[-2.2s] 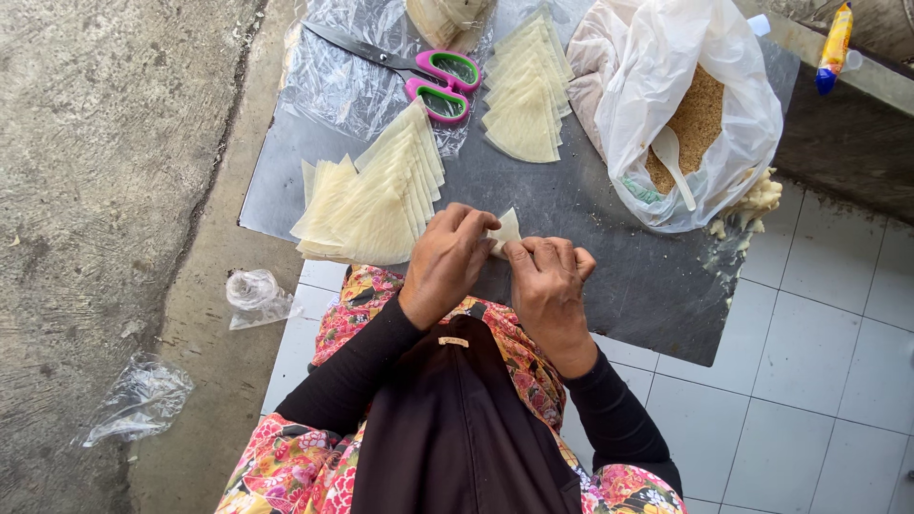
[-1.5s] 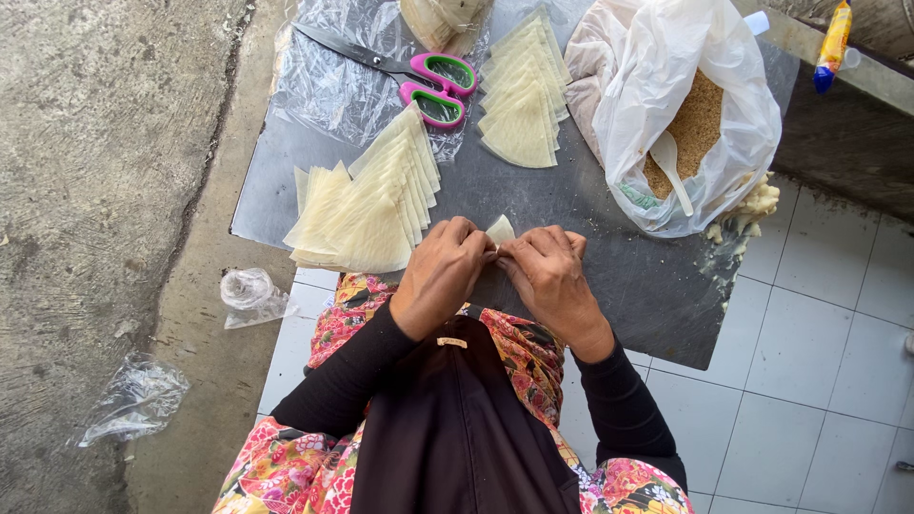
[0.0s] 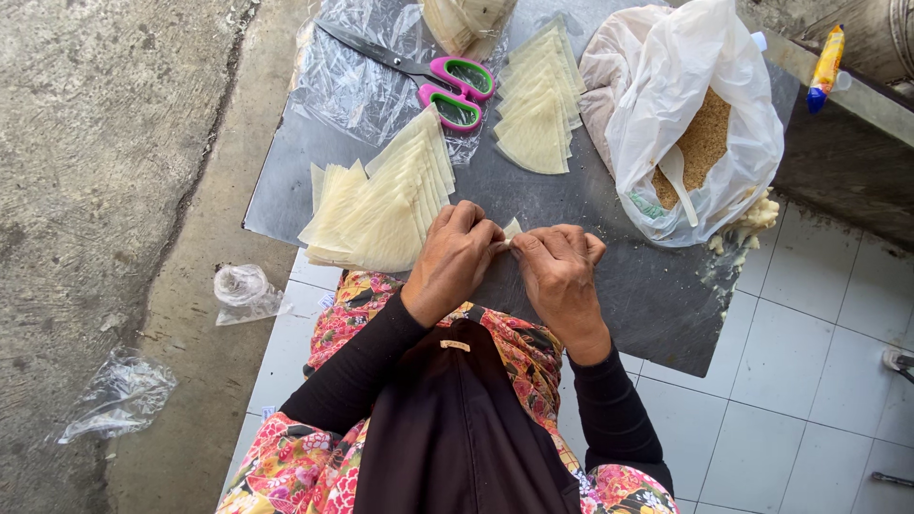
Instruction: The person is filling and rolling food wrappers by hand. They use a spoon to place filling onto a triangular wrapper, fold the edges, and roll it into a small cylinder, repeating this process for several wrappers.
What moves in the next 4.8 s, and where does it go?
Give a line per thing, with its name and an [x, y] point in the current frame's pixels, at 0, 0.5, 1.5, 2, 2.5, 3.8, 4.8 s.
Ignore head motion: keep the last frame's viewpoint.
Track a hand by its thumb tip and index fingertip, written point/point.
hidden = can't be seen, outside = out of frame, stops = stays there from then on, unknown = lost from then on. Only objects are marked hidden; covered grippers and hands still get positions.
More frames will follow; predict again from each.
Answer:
triangular pastry wrapper: [510, 234] [506, 221] [510, 229] [480, 285] [481, 279] [505, 263] [504, 266]
left hand: [500, 246]/[496, 235] [492, 226]/[491, 211] [499, 248]/[510, 218] [493, 240]/[497, 227] [490, 236]/[495, 225] [501, 273]/[503, 233] [503, 273]/[503, 234]
right hand: [514, 251]/[514, 239] [532, 240]/[522, 202] [520, 243]/[517, 223] [476, 307]/[495, 277] [483, 285]/[487, 276] [711, 288]/[709, 262] [715, 290]/[698, 271]

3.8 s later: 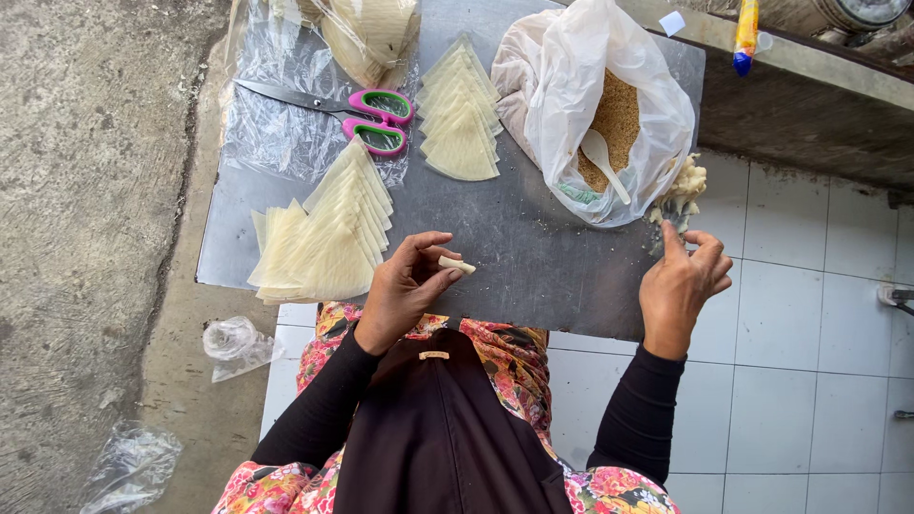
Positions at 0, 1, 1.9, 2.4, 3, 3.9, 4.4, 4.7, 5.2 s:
triangular pastry wrapper: [456, 264] [456, 267] [456, 274] [460, 274] [460, 278] [472, 361] hidden hidden hidden
triangular pastry wrapper: [461, 153] [461, 153] [461, 153] [461, 153] [461, 153] [461, 153] [469, 151] [469, 149] [476, 132]
left hand: [454, 274]/[449, 236] [456, 274]/[449, 237] [455, 282]/[447, 241] [456, 282]/[450, 236] [457, 286]/[459, 257] [454, 255]/[451, 239] [445, 180]/[454, 164] [448, 164]/[451, 158] [450, 139]/[452, 136]
right hand: [668, 254]/[661, 229] [669, 254]/[649, 239] [509, 283]/[472, 268] [464, 288]/[469, 267] [468, 295]/[468, 278] [488, 359]/[486, 349] [485, 292]/[485, 282] [496, 329]/[487, 322] [506, 366]/[494, 344]

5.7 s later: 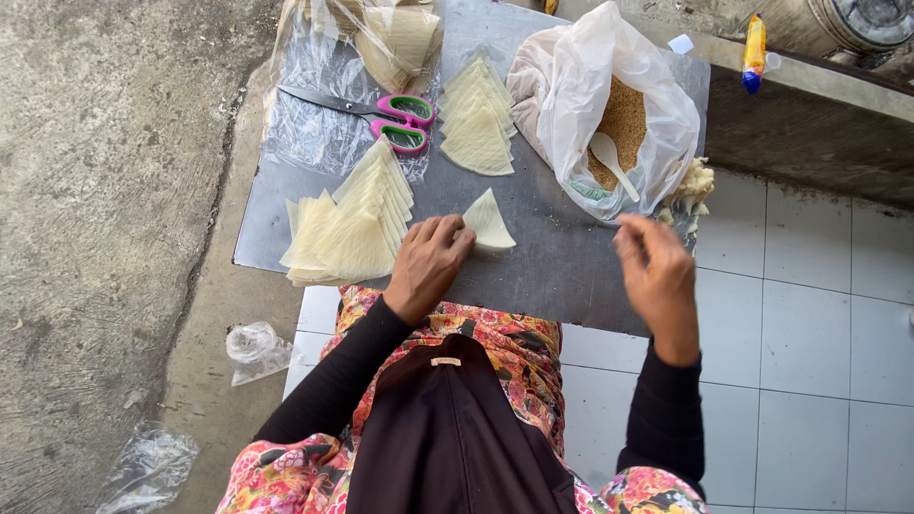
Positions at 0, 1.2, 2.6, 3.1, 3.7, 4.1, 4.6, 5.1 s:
triangular pastry wrapper: [487, 224] [477, 242] [475, 238] [474, 238] [479, 239] [478, 238] [476, 231] [475, 229]
white plastic spoon: [611, 161] [608, 170] [481, 244] [597, 203] [604, 168] stops
left hand: [460, 246]/[467, 234] [467, 260]/[461, 241] [450, 236]/[446, 227] [448, 235]/[445, 223] [463, 245]/[459, 230] [467, 251]/[463, 234] [467, 254]/[465, 239] [468, 269]/[469, 247]
right hand: [619, 235]/[621, 220] [625, 180]/[628, 178] [515, 260]/[509, 254] [624, 229]/[630, 227] [523, 269]/[523, 258] [501, 265]/[496, 256] [480, 265]/[478, 252] [484, 267]/[477, 255]

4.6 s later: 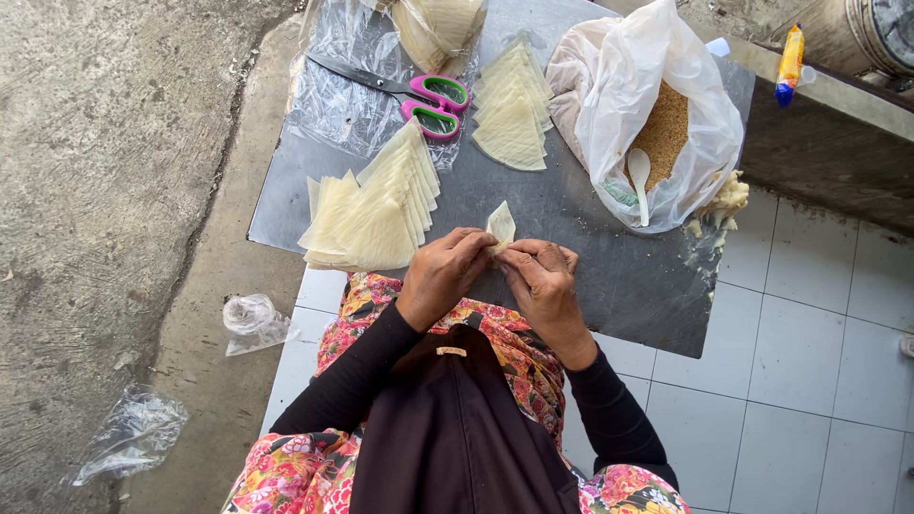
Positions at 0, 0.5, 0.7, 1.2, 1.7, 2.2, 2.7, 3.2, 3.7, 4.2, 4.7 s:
left hand: [489, 256]/[489, 240] [488, 271]/[492, 249] [488, 268]/[491, 247] [488, 269]/[491, 249] [486, 257]/[490, 242] [493, 239]/[491, 217] [487, 242]/[486, 230] [486, 238]/[485, 233] [495, 234]/[488, 226] [493, 232]/[492, 222] [492, 221]/[488, 212]
right hand: [500, 267]/[500, 254] [503, 269]/[499, 258] [502, 267]/[499, 253] [501, 263]/[499, 250] [506, 252]/[503, 242] [509, 241]/[509, 231] [499, 255]/[502, 237] [501, 248]/[504, 230] [502, 239]/[505, 228] [501, 235]/[505, 223] [509, 227]/[506, 212]

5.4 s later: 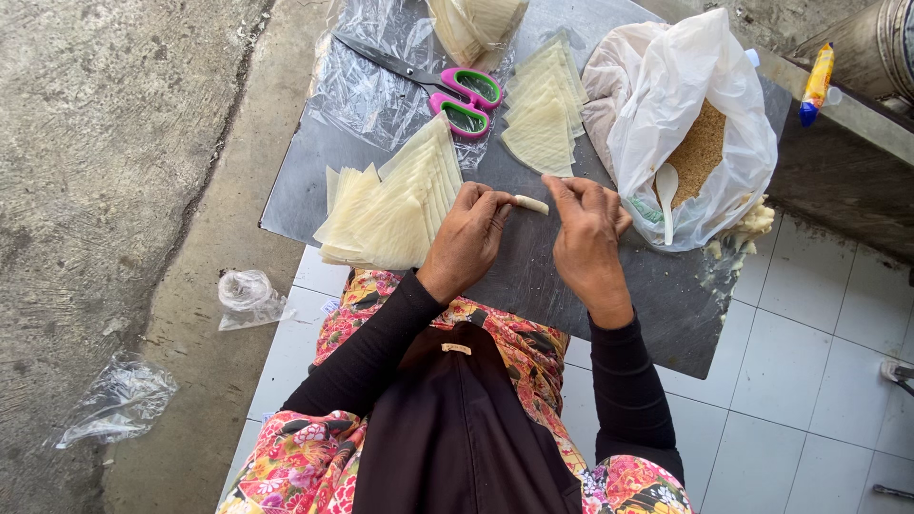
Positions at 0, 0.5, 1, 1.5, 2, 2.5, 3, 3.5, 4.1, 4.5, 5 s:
triangular pastry wrapper: [530, 204] [538, 221] hidden hidden hidden hidden hidden hidden hidden hidden hidden
triangular pastry wrapper: [538, 147] [538, 147] [538, 147] [546, 138] [535, 240] [529, 246] [524, 245] [519, 244] [519, 244] [519, 243] [527, 244]
white plastic spoon: [667, 196] [667, 196] [667, 196] [667, 196] [665, 196] [665, 177] [684, 186] [533, 252] [528, 250] [617, 230] [678, 200]
left hand: [508, 209]/[509, 200] [510, 213]/[512, 203] [505, 189]/[521, 169] [521, 147]/[520, 142] [504, 258]/[510, 248] [507, 249]/[491, 221] [497, 239]/[493, 229] [488, 240]/[486, 227] [489, 238]/[489, 228] [489, 238]/[490, 223] [501, 250]/[506, 231]
right hand: [559, 214]/[543, 179] [544, 231]/[543, 218] [534, 318]/[524, 316] [552, 384]/[537, 362] [654, 225]/[673, 213] [668, 200]/[676, 192] [691, 220]/[691, 210] [564, 279]/[564, 270] [569, 285]/[567, 274] [637, 266]/[642, 262] [581, 273]/[588, 259]

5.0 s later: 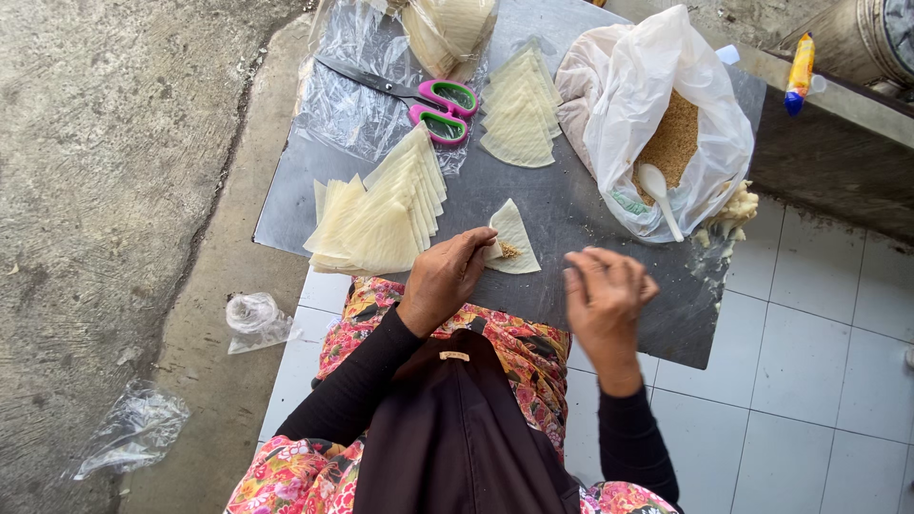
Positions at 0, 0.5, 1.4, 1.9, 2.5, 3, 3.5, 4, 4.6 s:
triangular pastry wrapper: [510, 243] [507, 241] [505, 231] [504, 227] [505, 225] [505, 219] stops
left hand: [488, 251]/[490, 232] [491, 255]/[492, 233] [488, 265]/[494, 243] [492, 265]/[494, 244] [495, 235]/[492, 218] [494, 246]/[493, 236] [495, 237]/[490, 228] [496, 230]/[488, 222] [496, 224]/[487, 219]
right hand: [572, 271]/[578, 257] [525, 269]/[524, 254] [510, 275]/[504, 254] [506, 268]/[504, 251] [511, 244]/[511, 229] [505, 249]/[505, 237] [505, 248]/[507, 240] [505, 241]/[508, 230] [510, 234]/[511, 223]

